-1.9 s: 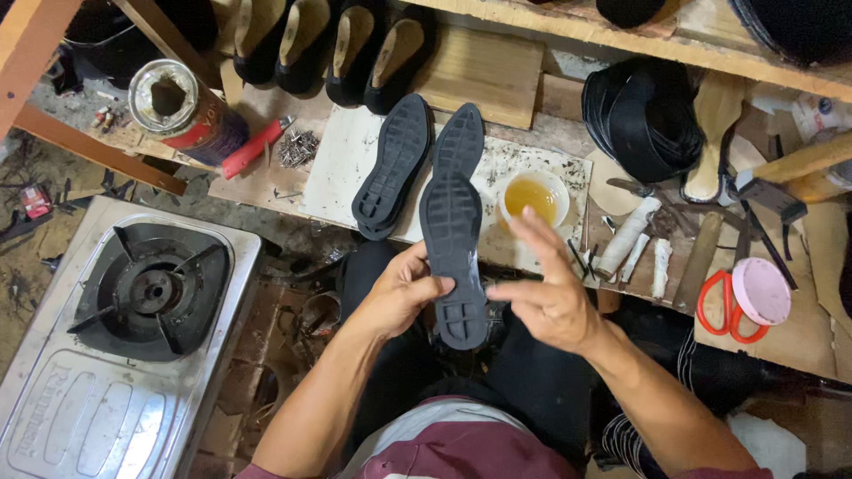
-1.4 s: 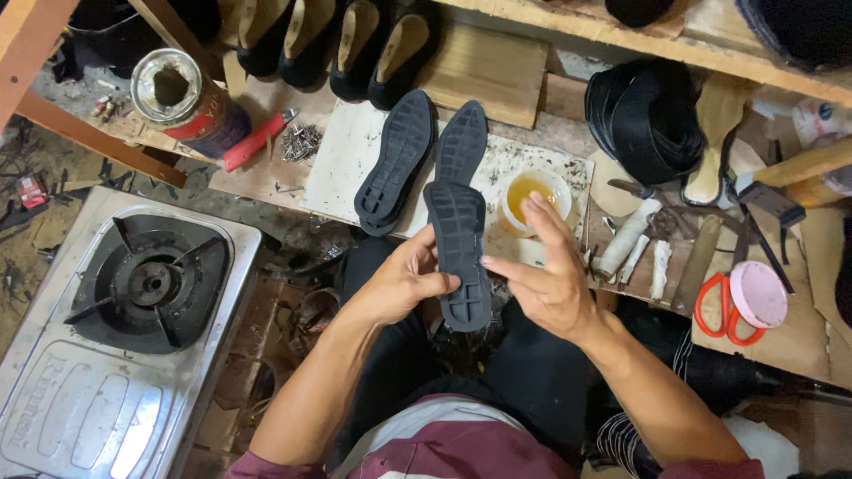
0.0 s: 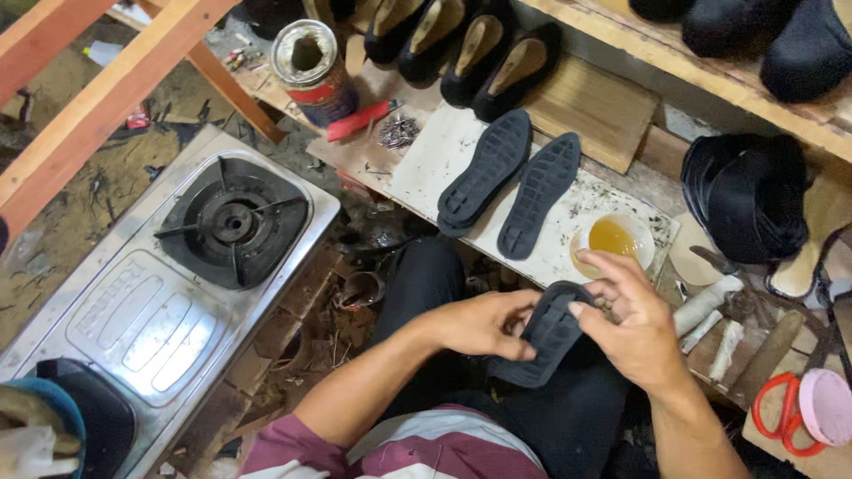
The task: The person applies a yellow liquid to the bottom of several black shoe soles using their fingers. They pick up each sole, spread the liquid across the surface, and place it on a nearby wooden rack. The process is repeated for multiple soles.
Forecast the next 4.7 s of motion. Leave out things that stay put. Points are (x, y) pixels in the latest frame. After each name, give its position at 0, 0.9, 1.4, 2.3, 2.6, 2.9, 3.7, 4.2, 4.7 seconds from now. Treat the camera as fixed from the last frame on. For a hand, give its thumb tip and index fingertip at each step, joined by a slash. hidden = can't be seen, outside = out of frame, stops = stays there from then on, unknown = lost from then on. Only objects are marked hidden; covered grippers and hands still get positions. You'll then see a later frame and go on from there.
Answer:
black rubber shoe sole: (546, 333) (513, 308) (528, 321) (508, 293) (503, 296) (524, 302) (514, 281) (521, 290) (528, 266)
left hand: (527, 357)/(555, 317) (510, 307)/(532, 261) (516, 328)/(551, 276) (494, 308)/(518, 266) (501, 311)/(521, 273) (509, 334)/(543, 280) (500, 314)/(526, 265) (495, 335)/(532, 279) (504, 312)/(532, 255)
right hand: (576, 308)/(584, 255) (572, 313)/(573, 282) (591, 284)/(570, 269) (598, 286)/(613, 276) (557, 336)/(546, 302) (567, 317)/(550, 280) (592, 275)/(598, 249) (601, 292)/(600, 285) (574, 308)/(561, 290)

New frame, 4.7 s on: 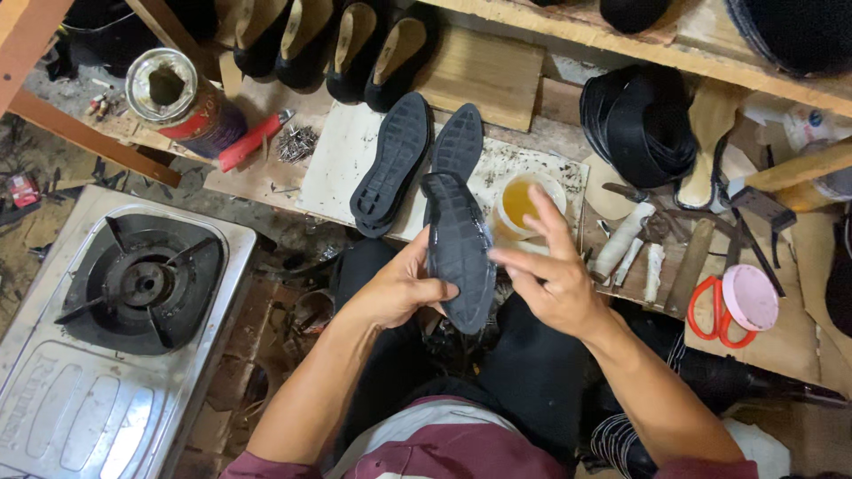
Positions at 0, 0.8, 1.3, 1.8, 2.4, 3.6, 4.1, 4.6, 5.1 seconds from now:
black rubber shoe sole: (459, 243) (440, 210) (432, 308) (421, 306) (439, 284) (443, 230) (437, 261) (419, 245) (397, 198)
left hand: (447, 294)/(461, 231) (459, 251)/(434, 184) (395, 264)/(440, 249) (353, 269)/(450, 248) (369, 242)/(464, 227) (376, 194)/(463, 176) (370, 218)/(456, 195) (351, 216)/(410, 173) (321, 224)/(340, 174)
right hand: (511, 271)/(492, 259) (499, 291)/(470, 285) (508, 278)/(498, 219) (521, 225)/(535, 207) (445, 328)/(440, 289) (433, 321)/(427, 283) (467, 267)/(477, 239) (425, 327)/(429, 281) (465, 292)/(473, 223)

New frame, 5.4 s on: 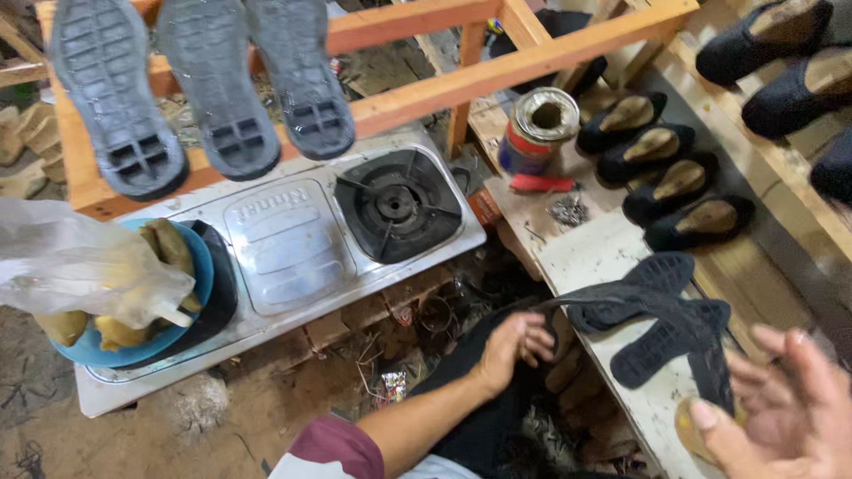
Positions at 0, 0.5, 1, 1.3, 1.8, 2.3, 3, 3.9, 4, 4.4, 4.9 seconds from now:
black rubber shoe sole: (659, 306) outside (375, 47) (375, 47) (375, 47) (375, 47) hidden hidden hidden hidden hidden
black rubber shoe sole: (662, 346) (662, 346) (662, 346) (662, 346) (662, 346) (662, 346) (673, 354) (571, 413) (575, 423) (584, 451) (604, 428)
left hand: (527, 308)/(552, 306) (557, 325)/(571, 318) (559, 312)/(571, 305) (553, 330)/(561, 322) (551, 339)/(536, 371) (591, 358)/(605, 367) (575, 366)/(588, 379) (577, 397)/(594, 396) (585, 403)/(606, 400) (593, 437)/(620, 437) (609, 403)/(634, 394)
right hand: (699, 404)/(797, 340) (436, 79)/outside (456, 131)/(484, 68) (556, 285)/(579, 245) (588, 385)/(621, 363) (623, 394)/(635, 374) (607, 392)/(624, 370) (676, 466)/(680, 469) outside/(660, 461) (666, 467)/(664, 434) (643, 476)/(639, 454)

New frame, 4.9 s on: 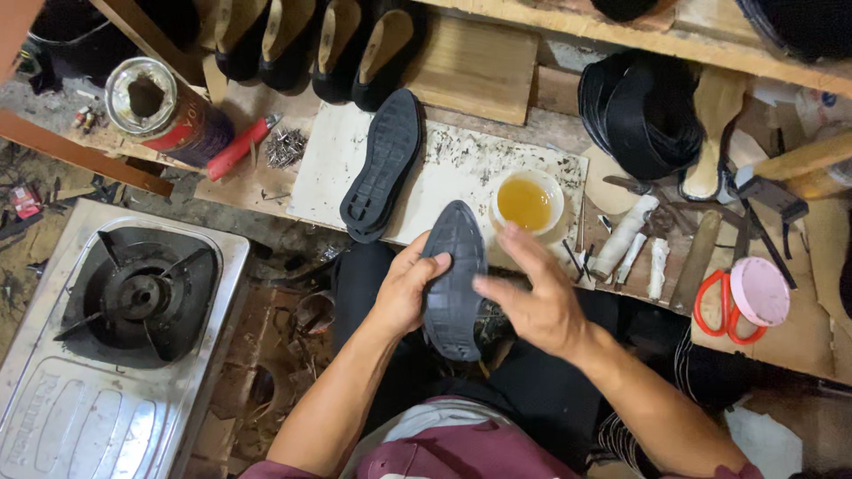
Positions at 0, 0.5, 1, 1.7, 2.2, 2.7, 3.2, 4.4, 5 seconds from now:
black rubber shoe sole: (453, 282) (435, 255) (446, 268) (462, 264) (456, 251) (450, 222) (440, 270) (459, 283) (461, 276)
left hand: (444, 259)/(458, 230) (416, 228)/(430, 211) (447, 276)/(456, 254) (457, 304)/(473, 240) (449, 281)/(467, 221) (457, 251)/(444, 190) (392, 279)/(436, 259) (453, 284)/(473, 239) (456, 284)/(469, 243)
right hand: (502, 283)/(480, 279) (479, 307)/(479, 270) (506, 245)/(522, 202) (504, 286)/(475, 266) (506, 274)/(487, 280) (511, 286)/(478, 285) (546, 254)/(559, 184) (503, 279)/(486, 258) (502, 280)/(476, 273)

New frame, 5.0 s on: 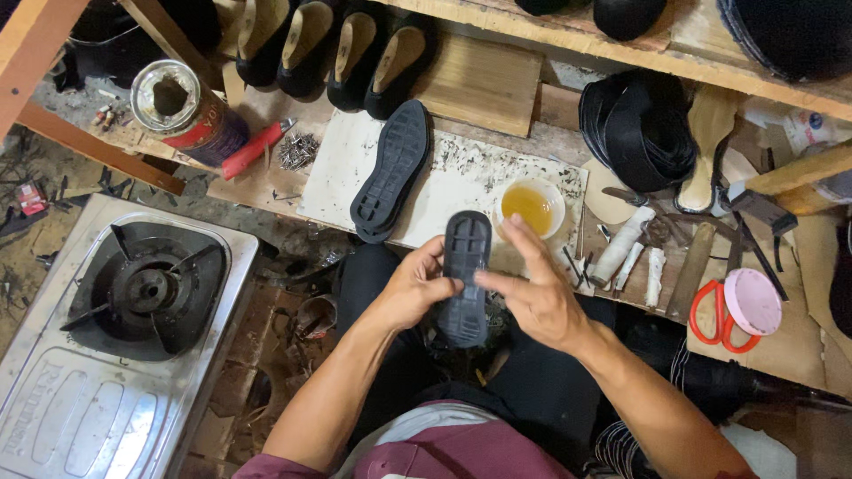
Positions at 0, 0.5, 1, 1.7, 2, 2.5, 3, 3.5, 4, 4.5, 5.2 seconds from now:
black rubber shoe sole: (465, 279) (448, 284) (463, 279) (460, 275) (463, 259) (457, 230) (468, 247) (458, 249) (432, 311) (427, 308) (439, 301)
left hand: (458, 288)/(473, 249) (445, 274)/(451, 251) (458, 297)/(469, 247) (456, 301)/(472, 248) (458, 294)/(468, 230) (463, 261)/(453, 200) (466, 289)/(475, 218) (456, 308)/(464, 256) (397, 297)/(453, 260) (352, 275)/(445, 249) (367, 258)/(459, 239)
right hand: (504, 285)/(479, 276) (525, 250)/(532, 229) (507, 289)/(478, 262) (504, 277)/(483, 258) (518, 271)/(493, 258) (510, 273)/(486, 273) (530, 267)/(493, 274) (518, 279)/(527, 210) (508, 241)/(506, 209) (522, 246)/(531, 252) (453, 313)/(449, 281)

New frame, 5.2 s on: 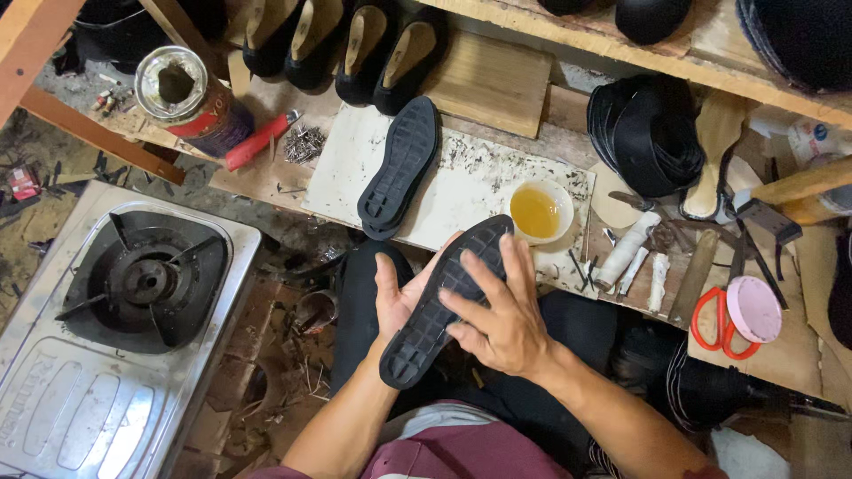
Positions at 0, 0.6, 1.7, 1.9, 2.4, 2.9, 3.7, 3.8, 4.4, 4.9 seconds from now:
black rubber shoe sole: (443, 301) (433, 286) (442, 261) (438, 260) (455, 236) (459, 248) (434, 251) (423, 241) (378, 228) (219, 48)
left hand: (372, 255)/(465, 239) (349, 251)/(447, 224) (361, 223)/(455, 197) (356, 223)/(451, 196) (378, 203)/(465, 178) (389, 208)/(473, 189) (354, 213)/(439, 180) (341, 213)/(417, 170) (295, 231)/(304, 169) (349, 250)/(353, 228)
right hand: (458, 313)/(454, 281) (526, 241)/(537, 231) (517, 234)/(536, 210) (527, 225)/(539, 236) (428, 338)/(419, 302) (441, 289)/(441, 254) (461, 288)/(462, 265) (447, 301)/(450, 265) (429, 301)/(443, 233) (323, 147)/outside

